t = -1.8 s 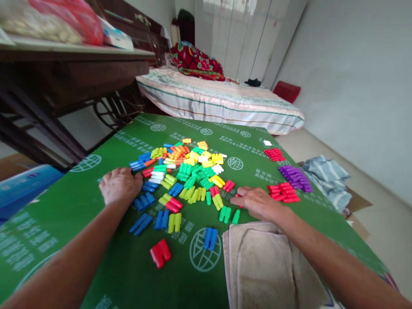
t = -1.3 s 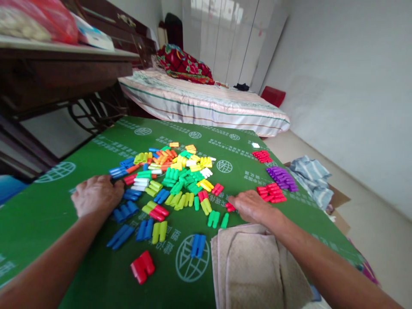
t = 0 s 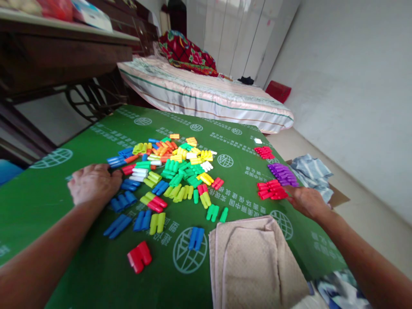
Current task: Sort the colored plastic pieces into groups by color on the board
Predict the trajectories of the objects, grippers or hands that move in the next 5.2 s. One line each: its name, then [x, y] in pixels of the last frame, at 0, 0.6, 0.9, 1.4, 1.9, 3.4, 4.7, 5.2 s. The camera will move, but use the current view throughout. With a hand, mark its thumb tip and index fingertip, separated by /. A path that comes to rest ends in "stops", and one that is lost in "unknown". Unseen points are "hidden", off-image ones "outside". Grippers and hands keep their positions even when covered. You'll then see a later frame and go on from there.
red plastic piece: [218, 184] [218, 184] [218, 184] [220, 191] [223, 198] [245, 198] [269, 193] [269, 193]
right hand: [289, 197]/[286, 191] [288, 198]/[288, 195] [260, 201]/[261, 203] [222, 190]/[216, 190] [228, 201]/[225, 200] [252, 201]/[248, 201] [277, 196]/[265, 191] [276, 196]/[266, 189]

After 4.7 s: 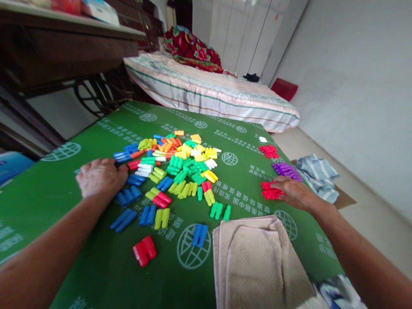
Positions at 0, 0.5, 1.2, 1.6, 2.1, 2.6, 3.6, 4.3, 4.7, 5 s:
red plastic piece: [207, 185] [207, 185] [207, 185] [207, 185] [204, 188] [207, 177] [270, 183] [268, 186] [268, 186] hidden
right hand: [281, 195]/[269, 190] [280, 195]/[270, 188] [226, 206]/[225, 207] [211, 191]/[215, 195] [205, 194]/[212, 192] [206, 185]/[204, 178] [276, 187]/[269, 182] [269, 182]/[263, 178] [226, 215]/[224, 215] [194, 232]/[197, 234]

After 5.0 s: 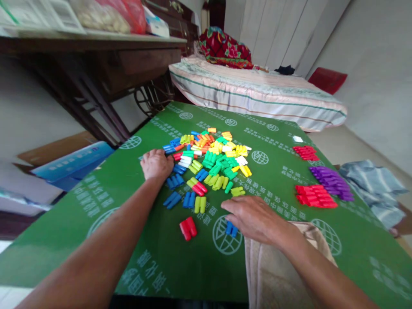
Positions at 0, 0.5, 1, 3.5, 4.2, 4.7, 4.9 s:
red plastic piece: [188, 228] [185, 230] [212, 218] [316, 188] [319, 189] stops
left hand: [170, 157]/[164, 155] [168, 158]/[165, 155] [171, 153]/[163, 152] [172, 153]/[164, 154] [175, 151]/[166, 156] stops
right hand: [228, 218]/[230, 220] [177, 242]/[192, 232] [214, 226]/[218, 222] [316, 190]/[309, 184] unknown

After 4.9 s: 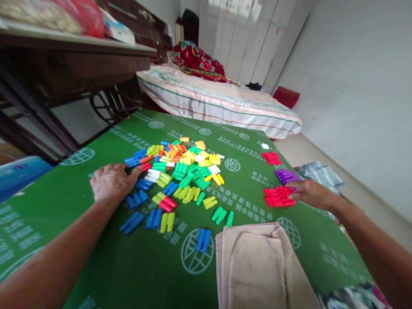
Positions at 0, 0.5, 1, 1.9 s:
right hand: [291, 196]/[285, 189] [286, 199]/[280, 191] [284, 194]/[281, 188] [284, 188]/[294, 197]

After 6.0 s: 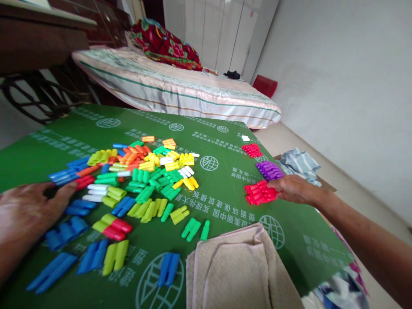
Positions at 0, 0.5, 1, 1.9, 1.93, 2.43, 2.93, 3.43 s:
red plastic piece: [118, 229] [118, 229] [118, 229] [111, 243] [111, 243] [95, 276] [164, 260] [165, 289]

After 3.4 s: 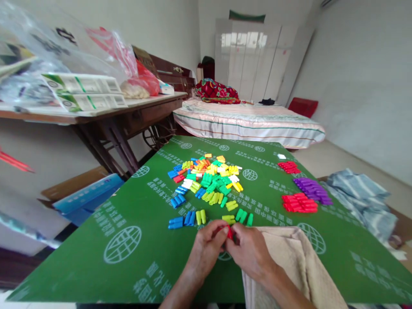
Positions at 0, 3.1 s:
right hand: [230, 235]/[231, 240] [277, 199]/[276, 198]

